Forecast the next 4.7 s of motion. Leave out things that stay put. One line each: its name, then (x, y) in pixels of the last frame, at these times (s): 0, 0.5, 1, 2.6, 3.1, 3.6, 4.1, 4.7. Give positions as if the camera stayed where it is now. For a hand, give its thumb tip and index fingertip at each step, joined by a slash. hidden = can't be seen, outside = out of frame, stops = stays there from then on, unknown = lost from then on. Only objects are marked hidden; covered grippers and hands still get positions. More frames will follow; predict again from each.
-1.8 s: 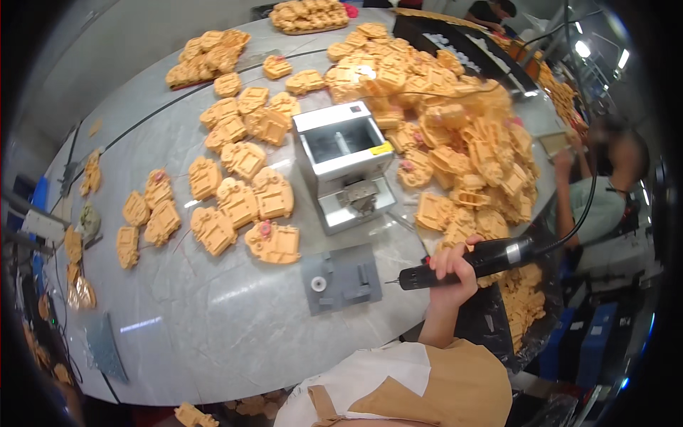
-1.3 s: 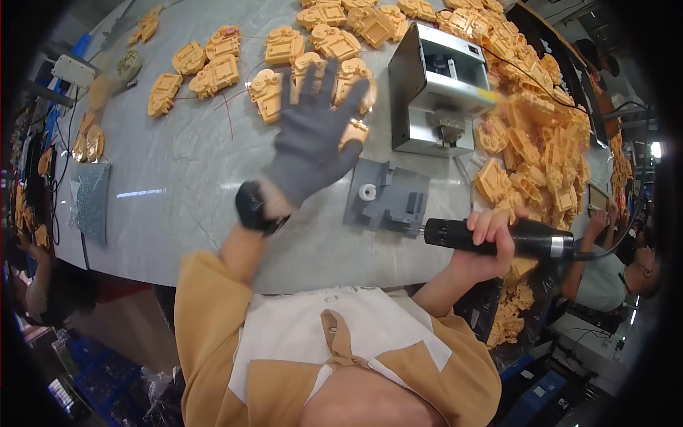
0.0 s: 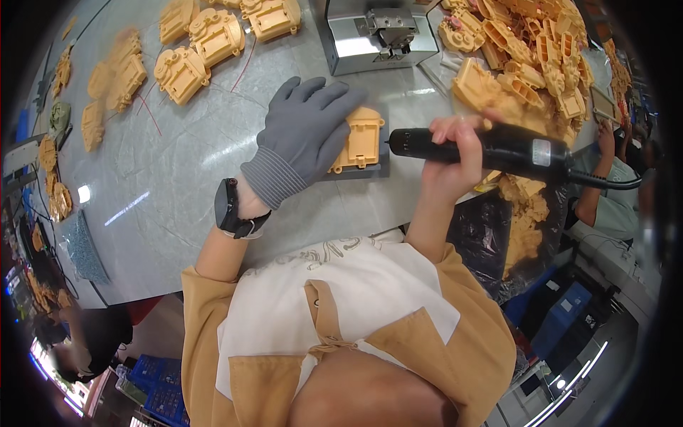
black electric screwdriver: (482, 148) (485, 152) (528, 31) (519, 35) (504, 127) (515, 19) (516, 52) (436, 190)
orange plastic gearbox housing: (354, 139) (347, 154) (347, 138) (345, 134) stops
left hand: (340, 129)/(355, 92) (361, 176)/(352, 104) (352, 174)/(323, 109) (347, 167)/(321, 109) (344, 169)/(324, 109) (342, 165)/(322, 107) unknown
right hand: (465, 126)/(489, 108) (473, 130)/(497, 111) outside (478, 9)/outside (482, 90)/(533, 51) outside (480, 7)/outside (429, 170)/(490, 75)

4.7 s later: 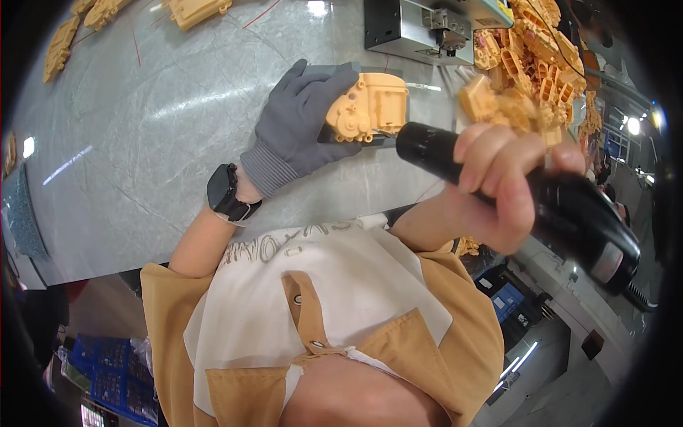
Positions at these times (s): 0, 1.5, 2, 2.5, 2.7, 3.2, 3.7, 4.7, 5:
black electric screwdriver: (520, 194) (547, 146) (519, 141) (504, 88) (515, 99) (547, 210) (515, 172) (508, 206) (571, 146)
orange plastic gearbox housing: (367, 107) (365, 111) (368, 113) (363, 112) (367, 116) (211, 237) hidden hidden hidden
orange plastic gearbox housing: (60, 48) (60, 48) (60, 48) (60, 48) (60, 48) (60, 48) (60, 48) (400, 124) (388, 115)
left hand: (353, 142)/(358, 72) (351, 145)/(358, 75) (350, 146)/(355, 75) (355, 155)/(352, 76) (360, 154)/(356, 79) (184, 255)/(170, 197) (67, 309)/(55, 318) (387, 158)/(428, 110) (382, 137)/(414, 90)
right hand: (519, 178)/(580, 136) (535, 113)/(580, 86) (490, 110)/(548, 60) (421, 54)/(471, 22) (416, 64)/(469, 38) (550, 208)/(584, 185) (523, 163)/(536, 131) (513, 198)/(532, 175) (581, 137)/(594, 124)

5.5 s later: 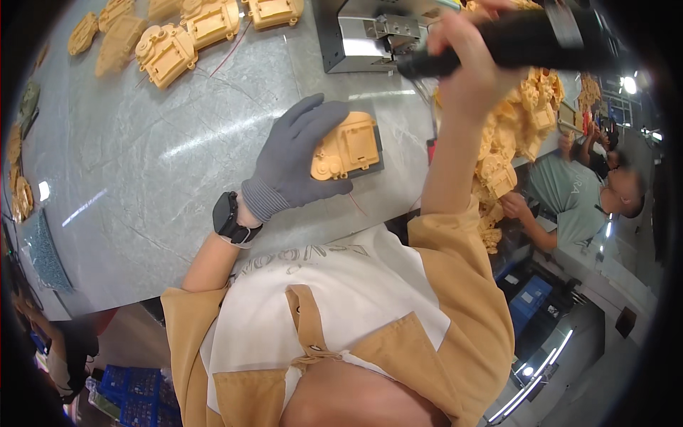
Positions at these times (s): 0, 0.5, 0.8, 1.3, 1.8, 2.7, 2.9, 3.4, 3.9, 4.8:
black electric screwdriver: (502, 45) (480, 198) (464, 192) (467, 193) (491, 27) (419, 220) (405, 208) (369, 217) (482, 203) (464, 198)
right hand: (456, 28)/(490, 2) (452, 182)/(513, 144) (437, 184)/(475, 137) (433, 186)/(483, 135) outside (406, 223)/(447, 171) (386, 210)/(415, 159) (341, 220)/(361, 177) (484, 198)/(527, 146) (457, 193)/(510, 147)

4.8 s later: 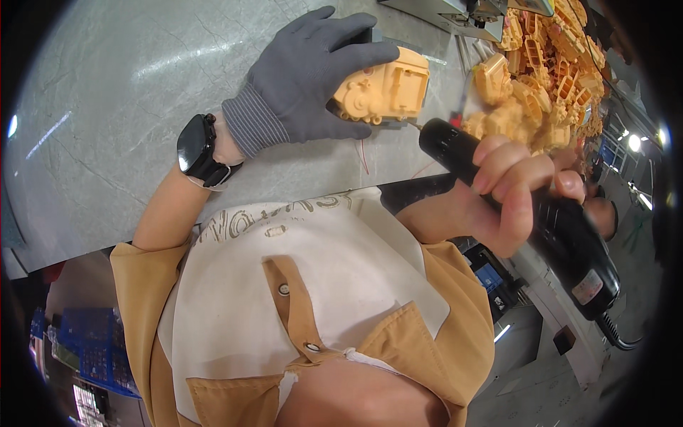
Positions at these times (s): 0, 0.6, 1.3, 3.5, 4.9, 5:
black electric screwdriver: (525, 205) (507, 192) (591, 171) (512, 146) (504, 203) (507, 201)
orange plastic gearbox housing: (381, 85) (380, 84) (381, 84) (147, 232) hidden hidden
orange plastic gearbox housing: outside outside outside outside (401, 89) (395, 88)
right hand: (519, 196)/(585, 177) (478, 193)/(553, 182) (612, 161)/(640, 166) (525, 139)/(538, 122) (514, 197)/(531, 174) (515, 197)/(534, 175)

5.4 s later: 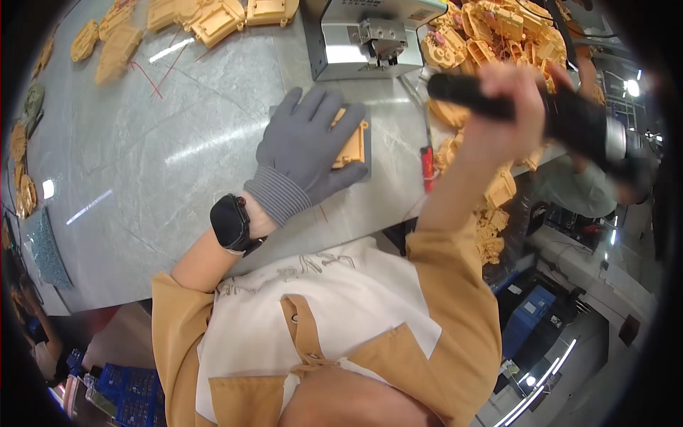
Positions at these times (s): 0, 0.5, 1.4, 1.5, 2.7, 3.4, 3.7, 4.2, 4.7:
black electric screwdriver: (528, 109) (491, 56) (456, 210) (454, 209) (510, 61) (410, 144) (378, 103) (335, 102) (486, 35)
orange plastic gearbox housing: (341, 139) (314, 156) (318, 149) (318, 149) (320, 148) (317, 149) (315, 149) (321, 152) (320, 145)
left hand: (355, 165)/(353, 110) (322, 179)/(307, 125) (324, 175)/(307, 122) (324, 173)/(307, 122) (322, 181)/(306, 123) (321, 179)/(292, 122) (326, 176)/(291, 122) (327, 179)/(300, 125) (325, 173)/(294, 116)
right hand: (529, 87)/(558, 68) (438, 32)/(470, 10) (433, 193)/(496, 140) (425, 198)/(490, 146) (485, 21)/(524, 4) (371, 126)/(444, 56) (337, 91)/(358, 22) (296, 98)/(308, 41) (440, 1)/outside

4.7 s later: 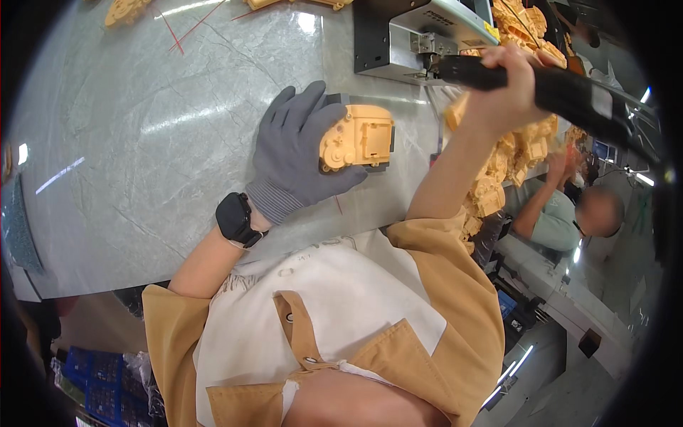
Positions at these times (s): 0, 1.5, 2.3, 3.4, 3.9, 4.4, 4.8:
black electric screwdriver: (534, 85) (538, 72) (459, 207) (513, 219) (497, 190) (501, 228) (498, 228)
orange plastic gearbox housing: (356, 138) (356, 134) (357, 132) (301, 104) hidden hidden hidden
orange plastic gearbox housing: (127, 11) (127, 11) (127, 11) (127, 11) (127, 11) outside (364, 147)
left hand: (354, 165)/(341, 105) (352, 160)/(346, 104) (358, 165)/(345, 105) (296, 168)/(253, 99) (136, 296)/(122, 305) outside (356, 180)/(392, 130)
right hand: (510, 47)/(541, 51) (508, 34)/(535, 36) (425, 198)/(473, 148) (532, 222)/(555, 198) (501, 181)/(521, 152) (514, 223)/(531, 205) (512, 223)/(526, 207)

